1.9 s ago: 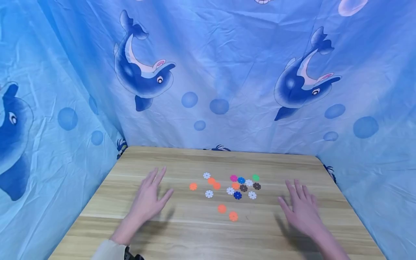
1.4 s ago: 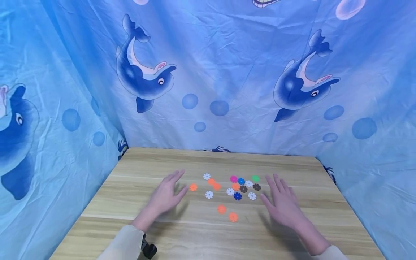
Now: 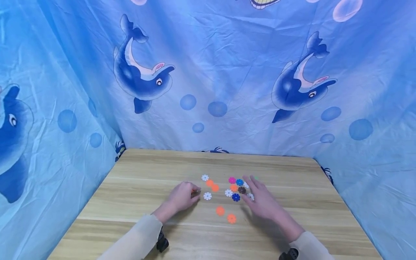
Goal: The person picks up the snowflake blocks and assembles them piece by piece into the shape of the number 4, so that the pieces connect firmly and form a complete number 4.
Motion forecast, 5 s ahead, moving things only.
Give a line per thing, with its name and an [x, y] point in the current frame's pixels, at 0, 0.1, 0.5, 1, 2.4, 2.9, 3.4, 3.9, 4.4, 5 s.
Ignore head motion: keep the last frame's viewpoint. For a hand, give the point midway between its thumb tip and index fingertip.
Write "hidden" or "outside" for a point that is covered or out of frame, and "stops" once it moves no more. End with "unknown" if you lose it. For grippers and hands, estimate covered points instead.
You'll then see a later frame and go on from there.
orange snowflake block: hidden hidden [192, 191] [192, 190] [214, 179] [219, 178] [220, 179] [221, 181] stops
dark blue snowflake block: [236, 197] [236, 197] [237, 197] [237, 200] [228, 180] [227, 179] [227, 179] [226, 180] [225, 181] [228, 180]
left hand: [196, 195] [195, 195] [189, 194] [187, 193] [213, 183] [217, 182] [219, 183] [219, 185] [219, 186] [223, 186]
right hand: [240, 187] [239, 188] [231, 199] [231, 203] [226, 185] [225, 184] [226, 185] stops

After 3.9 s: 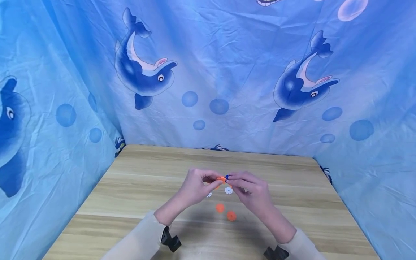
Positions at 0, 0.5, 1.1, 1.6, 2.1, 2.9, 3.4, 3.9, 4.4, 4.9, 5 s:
right hand: [225, 184] [224, 186] [226, 186] [242, 172] [250, 173] [253, 180] [250, 187] [249, 193] [248, 198] stops

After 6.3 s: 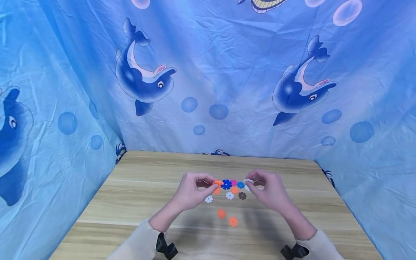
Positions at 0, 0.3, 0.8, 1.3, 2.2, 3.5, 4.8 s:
white snowflake block: [248, 181] [245, 179] [240, 181] [237, 181] [238, 179] [235, 181] [237, 184]
right hand: [242, 183] [240, 182] [235, 184] [234, 183] [234, 184] [251, 179] [254, 187]

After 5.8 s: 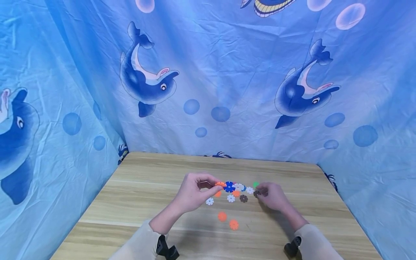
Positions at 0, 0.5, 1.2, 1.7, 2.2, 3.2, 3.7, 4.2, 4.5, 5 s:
brown snowflake block: [257, 194] [258, 194] [261, 197] [263, 198] [263, 197] [257, 178] [255, 178] [251, 181] [248, 186] [246, 186]
right hand: [255, 195] [252, 197] [258, 200] [257, 203] [259, 200] [255, 180] [254, 182] [251, 187] [248, 192] [247, 191]

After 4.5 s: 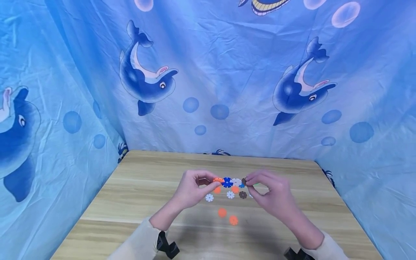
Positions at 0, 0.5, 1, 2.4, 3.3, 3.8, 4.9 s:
orange snowflake block: [218, 180] [219, 180] [220, 180] [222, 180] [207, 177] stops
dark blue snowflake block: [227, 183] [228, 183] [228, 182] [231, 180] [216, 178] stops
white snowflake block: [236, 182] [237, 182] [237, 182] [238, 178] [225, 178] stops
brown snowflake block: [244, 181] [243, 181] [243, 180] [245, 175] [233, 180] stops
right hand: [246, 187] [244, 187] [241, 186] [243, 179] [244, 175] [252, 172] [253, 179]

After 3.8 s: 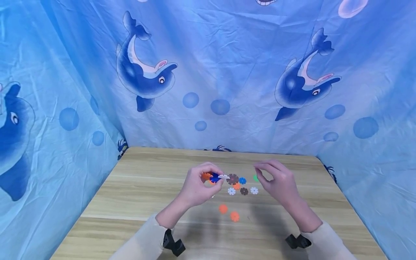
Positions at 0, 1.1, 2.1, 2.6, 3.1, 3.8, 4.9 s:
white snowflake block: [254, 191] [254, 191] [254, 191] [254, 190] [257, 190] [254, 176] [243, 175]
right hand: [254, 169] [254, 176] [251, 187] [251, 193] [253, 193] [249, 178] [240, 177]

